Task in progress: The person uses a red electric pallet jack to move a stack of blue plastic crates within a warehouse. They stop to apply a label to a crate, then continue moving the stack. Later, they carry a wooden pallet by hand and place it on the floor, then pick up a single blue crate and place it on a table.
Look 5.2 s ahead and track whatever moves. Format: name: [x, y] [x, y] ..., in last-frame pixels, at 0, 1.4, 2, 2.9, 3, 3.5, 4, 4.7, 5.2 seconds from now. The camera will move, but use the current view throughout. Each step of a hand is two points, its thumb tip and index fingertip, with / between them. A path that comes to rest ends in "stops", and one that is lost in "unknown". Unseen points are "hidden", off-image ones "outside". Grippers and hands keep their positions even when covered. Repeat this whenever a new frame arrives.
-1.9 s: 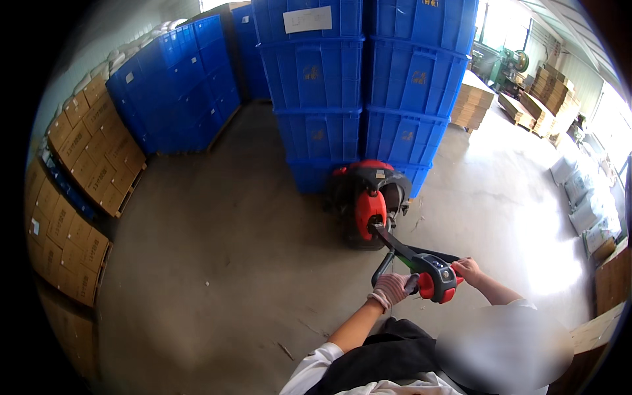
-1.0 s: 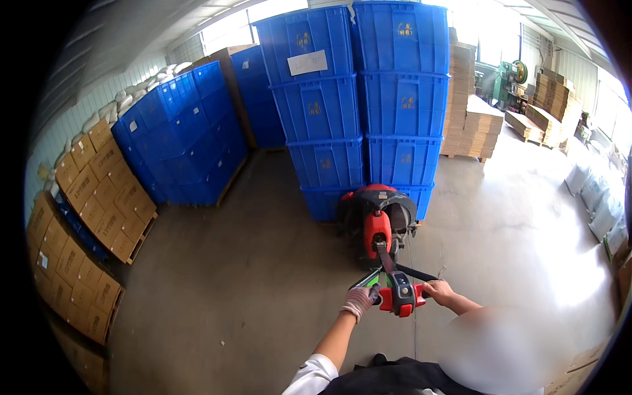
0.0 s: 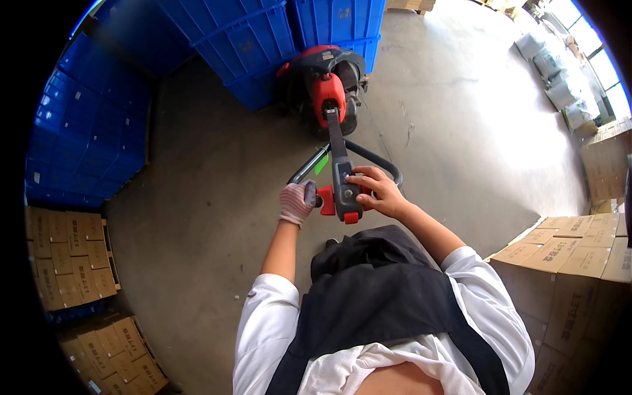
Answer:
red electric pallet jack: [328, 94] [321, 93] [326, 108] [332, 193] [335, 225] [234, 331] [159, 387] outside hidden
left hand: [313, 184]/[310, 192] [313, 189]/[311, 196] [338, 344]/[337, 343] outside outside outside outside outside outside
right hand: [357, 200]/[351, 181] [371, 190]/[368, 179] [378, 208]/[386, 202] [371, 296]/[377, 285] [357, 327]/[367, 317] [249, 389]/[262, 387] outside outside outside

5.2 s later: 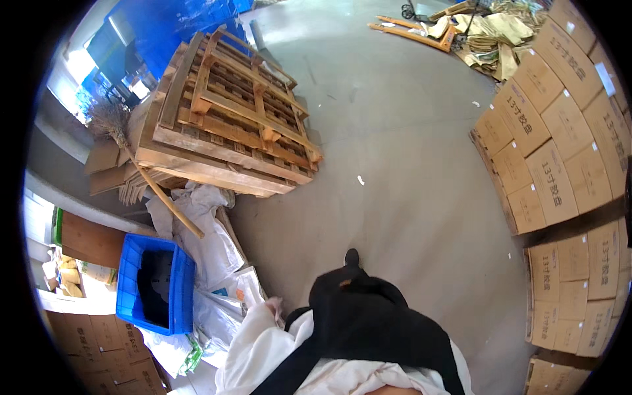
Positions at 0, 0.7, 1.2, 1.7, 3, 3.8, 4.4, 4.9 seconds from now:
slatted wooden pallet: [257, 102] [257, 102] [255, 80] [248, 64] [305, 56] [337, 46] [338, 53] [337, 54]
left hand: [281, 301]/[280, 304] [255, 162]/[249, 161] [199, 98]/[187, 107] [209, 85]/[202, 89] [352, 39]/[346, 55] [402, 55]/[395, 67] [415, 69]/[410, 82] [417, 92]/[416, 101]
right hand: [444, 333]/[449, 330] [420, 150]/[420, 150] [351, 74]/[349, 73] [325, 58]/[324, 60] outside/[297, 8] [344, 11]/[343, 17] [352, 17]/[351, 23] [356, 13]/[352, 19]

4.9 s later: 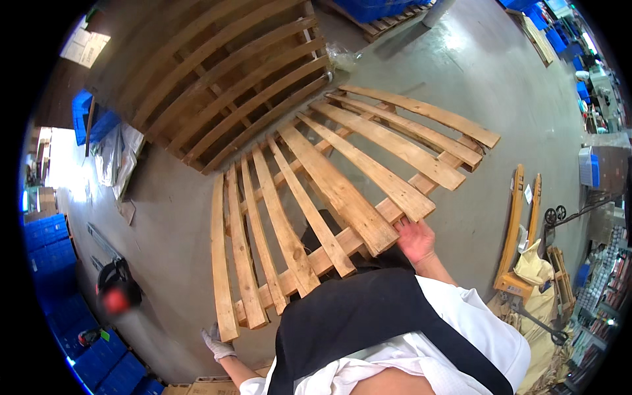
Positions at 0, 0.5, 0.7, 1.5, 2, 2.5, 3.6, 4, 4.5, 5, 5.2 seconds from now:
slatted wooden pallet: [324, 183] [336, 184] [329, 187] [340, 164] [340, 155] [330, 161] [304, 173] [298, 173] [291, 173] [291, 184] [290, 191]
left hand: [202, 330]/[217, 321] [222, 288]/[228, 291] [226, 293]/[231, 294] [206, 258]/[211, 259] [240, 231]/[243, 232] [246, 233]/[249, 233] [260, 208]/[263, 209] [233, 236]/[237, 236] [223, 241]/[226, 241] [212, 228]/[213, 228] [208, 230]/[209, 231]
right hand: [424, 216]/[407, 207] [406, 204]/[401, 200] [401, 201]/[397, 195] [402, 204]/[400, 194] [390, 197]/[392, 188] [388, 199]/[388, 192] [345, 200]/[348, 190] [349, 199]/[349, 194] [336, 199]/[338, 194] [323, 223]/[326, 216] [318, 235]/[321, 227]

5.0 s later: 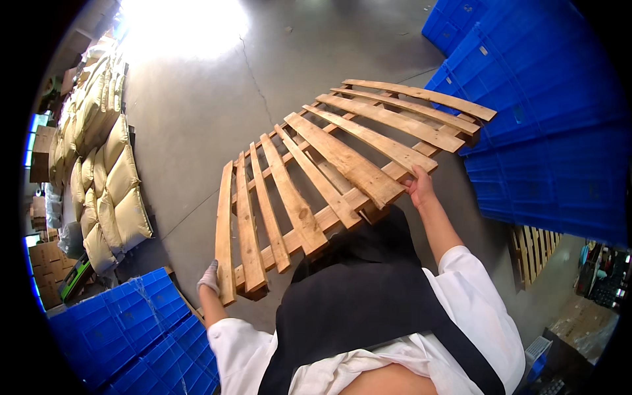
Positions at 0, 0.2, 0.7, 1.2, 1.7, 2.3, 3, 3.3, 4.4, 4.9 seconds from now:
slatted wooden pallet: [331, 163] [330, 166] [324, 177] [325, 178] [327, 197] [313, 187] stops
left hand: [212, 266]/[215, 273] [204, 268]/[208, 276] [211, 286]/[216, 291] [221, 278]/[224, 280] [222, 295]/[225, 296] [212, 344]/[215, 339] [201, 371]/[205, 363] [200, 379]/[203, 373] [270, 363]/[271, 350] [382, 259]/[371, 253]
right hand: [406, 162]/[402, 161] [409, 173]/[405, 170] [421, 205]/[415, 201] [400, 239]/[407, 232] [393, 274]/[399, 268] [284, 370]/[297, 361] outside outside [446, 383]/[447, 376] [503, 324]/[502, 317]

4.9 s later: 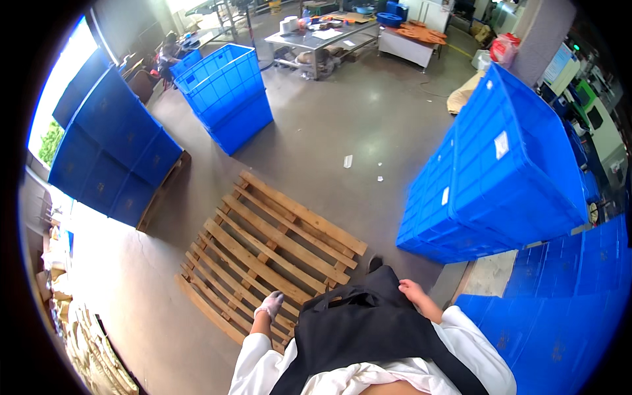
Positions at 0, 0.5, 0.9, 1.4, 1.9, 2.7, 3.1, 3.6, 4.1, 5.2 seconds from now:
empty blue plastic crate: [222, 86] [222, 86] [222, 86] [222, 86] [222, 86] [217, 72] [249, 52] [308, 24] outside outside
left hand: [282, 296]/[281, 295] [297, 253]/[297, 254] [286, 193]/[285, 198] [230, 132]/[228, 137] [200, 131]/[201, 137] [180, 77]/[179, 80] [233, 24]/[231, 25] outside outside outside
right hand: [397, 288]/[399, 282] [383, 195]/[382, 194] [361, 174]/[361, 175] [309, 98]/[310, 101] [260, 76]/[262, 79] [260, 61]/[261, 62] [295, 70]/[296, 72] [325, 63]/[326, 68] [353, 9]/[354, 11] outside

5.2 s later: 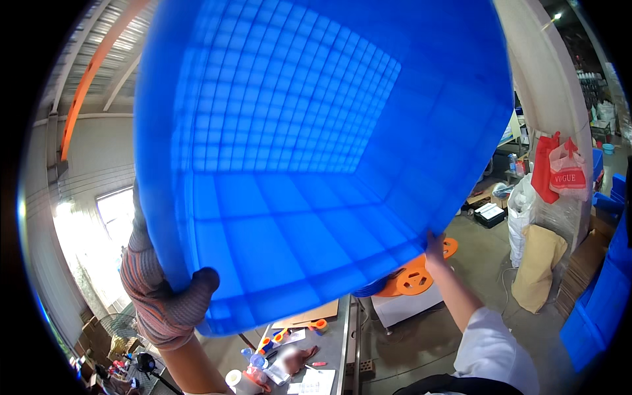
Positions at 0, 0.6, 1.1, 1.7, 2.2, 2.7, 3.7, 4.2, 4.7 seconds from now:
empty blue plastic crate: [321, 148] [405, 302] [410, 362] [385, 339] stops
short stack of blue plastic reels: [369, 289] [369, 289] [369, 289] [369, 289] [369, 289] [369, 289] [369, 289] [369, 289] [363, 277]
left hand: [207, 286]/[195, 247] [386, 291]/[372, 290] [383, 329]/[381, 332] [368, 348]/[366, 348] [345, 353]/[340, 353] [374, 376]/[363, 379] [407, 343]/[406, 347] [423, 340]/[424, 344] [456, 311]/[458, 316]
right hand: [430, 230]/[433, 227] [463, 372]/[465, 370] outside outside/[433, 393] [466, 377]/[474, 377] [499, 326]/[501, 327] [457, 276]/[458, 276] [390, 282]/[384, 279] [383, 293]/[381, 294]

